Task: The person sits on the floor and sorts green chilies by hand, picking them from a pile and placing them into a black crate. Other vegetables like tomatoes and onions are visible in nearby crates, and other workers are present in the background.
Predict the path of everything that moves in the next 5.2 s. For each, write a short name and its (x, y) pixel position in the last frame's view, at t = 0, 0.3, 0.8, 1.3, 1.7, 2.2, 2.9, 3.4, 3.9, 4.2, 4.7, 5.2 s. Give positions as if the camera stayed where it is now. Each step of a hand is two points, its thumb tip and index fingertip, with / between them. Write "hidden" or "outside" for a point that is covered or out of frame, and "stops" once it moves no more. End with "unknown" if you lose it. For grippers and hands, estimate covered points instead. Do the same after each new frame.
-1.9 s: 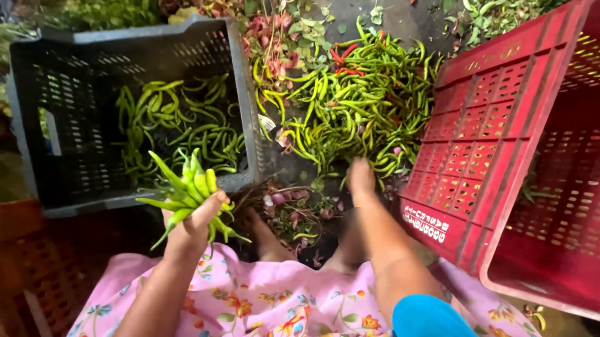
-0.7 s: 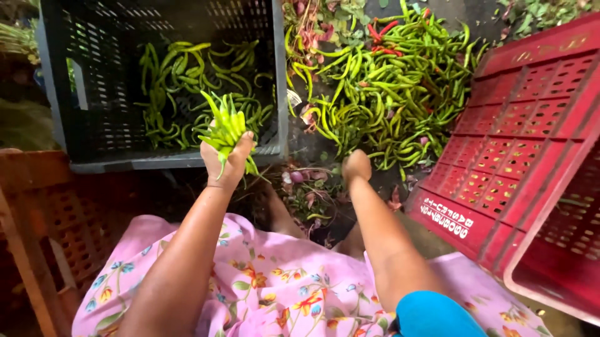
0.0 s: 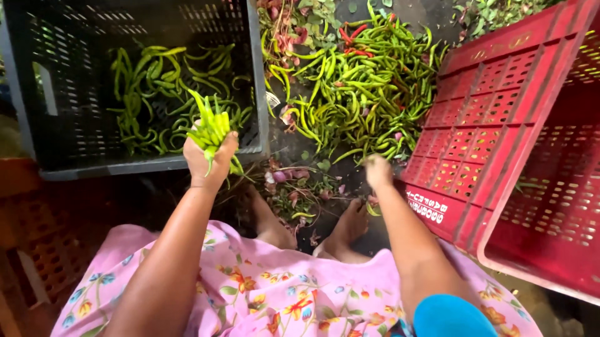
large bunch of green chilies: (211, 131) (211, 131) (209, 130) (217, 128) (219, 125) (205, 129) (208, 123) (203, 115) (210, 123) (209, 126) (213, 126) (217, 129)
few green chilies: hidden hidden hidden hidden hidden hidden hidden hidden (354, 157) (353, 152) (358, 60) (224, 99)
left hand: (234, 134)/(223, 127) (237, 136)/(225, 125) (234, 133)/(221, 125) (239, 134)/(227, 125) (241, 130)/(231, 126) (229, 131)/(217, 122) (232, 131)/(219, 123) (226, 126)/(213, 119) (233, 131)/(222, 122) (233, 135)/(220, 128) (234, 137)/(217, 130) (241, 134)/(225, 123)
right hand: (365, 160)/(364, 160) (367, 151)/(372, 149) (366, 168)/(372, 165) (364, 163)/(373, 166) (369, 155)/(375, 158) (349, 158)/(349, 159) (361, 164)/(363, 165) (365, 147)/(365, 147) (353, 162)/(357, 158) (350, 158)/(357, 153) (345, 51)/(351, 65) (274, 32)/(275, 26)

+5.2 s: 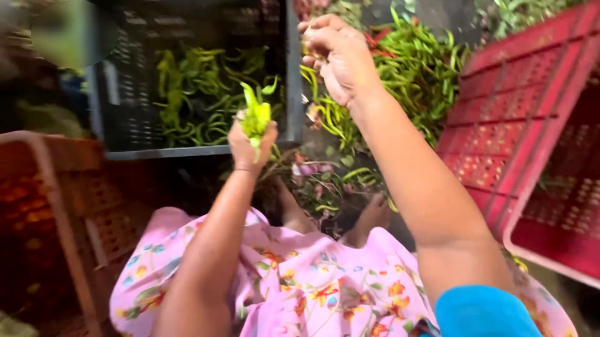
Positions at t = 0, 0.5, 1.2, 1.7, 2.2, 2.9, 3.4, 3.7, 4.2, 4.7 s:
large bunch of green chilies: (255, 119) (252, 121) (244, 123) (249, 120) (249, 123) (249, 123) (250, 122) (245, 126) (240, 123) (239, 117)
left hand: (275, 124)/(262, 114) (271, 130)/(258, 122) (265, 130)/(253, 120) (269, 124)/(258, 117) (270, 127)/(259, 120) (270, 127)/(258, 119) (270, 128)/(259, 122) (266, 130)/(255, 123) (261, 127)/(250, 124) (259, 123)/(250, 125)
right hand: (316, 34)/(317, 30) (367, 171)/(373, 178) (375, 140)/(375, 142) (349, 177)/(351, 172) (369, 170)/(370, 164) (367, 163)/(365, 157) (370, 189)/(364, 185) (366, 185)/(370, 178) (372, 183)/(373, 180) (352, 179)/(354, 175)

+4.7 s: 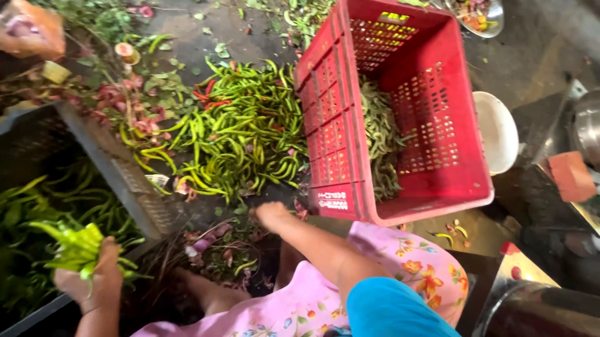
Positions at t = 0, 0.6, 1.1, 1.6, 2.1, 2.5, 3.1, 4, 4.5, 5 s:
large bunch of green chilies: (79, 247) (76, 251) (86, 243) (94, 246) (101, 241) (99, 247) (98, 251) (99, 245) (101, 250) (103, 243)
small handful of green chilies: hidden hidden hidden hidden hidden (282, 196) (276, 184) (284, 189) (277, 182) (269, 173)
left hand: (110, 238)/(98, 247) (110, 240)/(96, 244) (114, 234)/(95, 234) (117, 244)/(96, 240) (127, 236)/(104, 237) (123, 239)/(102, 240) (124, 241)/(102, 242) (124, 239)/(103, 240) (126, 242)/(104, 244) (131, 235)/(111, 236)
right hand: (257, 220)/(258, 214) (267, 197)/(269, 196) (274, 191)/(273, 191) (251, 207)/(238, 203) (264, 193)/(264, 189) (272, 182)/(271, 184) (276, 185)/(279, 183) (278, 191)/(277, 188) (261, 186)/(259, 182) (260, 160)/(261, 157)

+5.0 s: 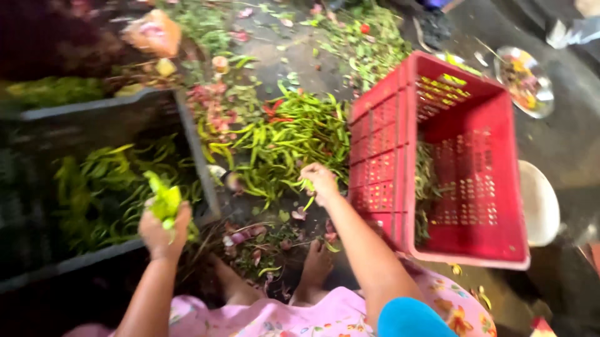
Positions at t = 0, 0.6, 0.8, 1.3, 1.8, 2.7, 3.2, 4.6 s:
small handful of green chilies: (307, 187) (112, 153) hidden hidden hidden hidden hidden hidden
right hand: (303, 173)/(304, 171) (149, 121)/(152, 120) (243, 175)/(246, 178) (272, 206)/(260, 198) (302, 183)/(301, 181) (287, 201)/(295, 207) (316, 185)/(314, 186) (293, 219)/(291, 214)

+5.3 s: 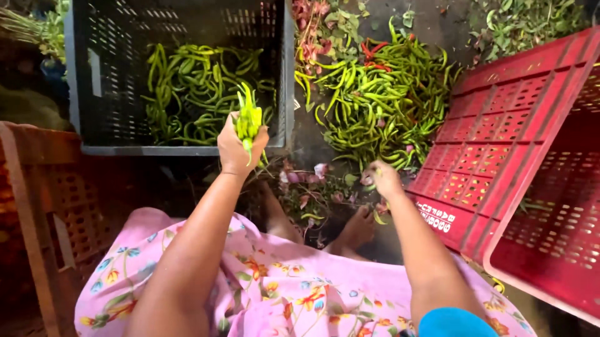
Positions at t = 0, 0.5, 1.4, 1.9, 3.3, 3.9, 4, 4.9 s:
large bunch of green chilies: (248, 120) (248, 120) (246, 122) (244, 125) (255, 117) (241, 128) (257, 141) (277, 164)
small handful of green chilies: hidden hidden hidden (366, 192) (384, 169) hidden hidden hidden
left hand: (266, 127)/(252, 117) (265, 125)/(252, 114) (263, 127)/(250, 118) (262, 132)/(250, 123) (269, 126)/(254, 116) (253, 129)/(260, 120) (272, 147)/(277, 134) (278, 164)/(274, 141)
right hand: (367, 175)/(366, 173) (361, 171)/(362, 170) (334, 195)/(332, 197) (355, 162)/(360, 168) (388, 141)/(384, 145) (298, 110)/(283, 104) (300, 128)/(284, 126) (269, 189)/(286, 138)

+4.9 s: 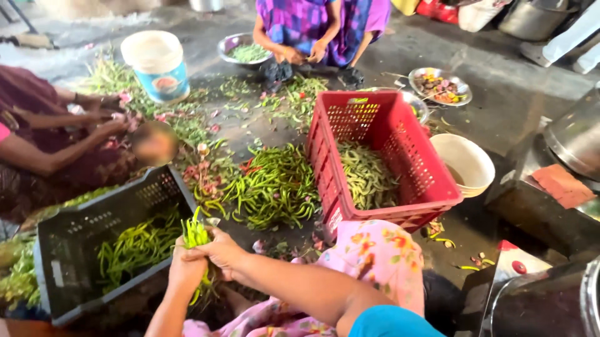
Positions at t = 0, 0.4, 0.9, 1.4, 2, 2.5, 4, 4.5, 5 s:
large bunch of green chilies: (197, 245) (204, 231) (319, 170) (353, 191) (427, 137) hidden hidden hidden hidden
small bunch of green chilies: hidden hidden hidden hidden hidden hidden hidden (275, 172) (240, 201)
left hand: (201, 248)/(194, 236) (207, 241)/(203, 218) (265, 296)/(280, 247) (285, 201)/(294, 178) (220, 178)/(222, 164) (168, 211)/(167, 203) (206, 235)/(209, 231) (237, 210)/(229, 198) (247, 193)/(247, 189)
right hand: (187, 254)/(194, 226) (193, 234)/(189, 220) (310, 176)/(305, 166) (347, 199)/(345, 189) (419, 147)/(435, 126) unknown

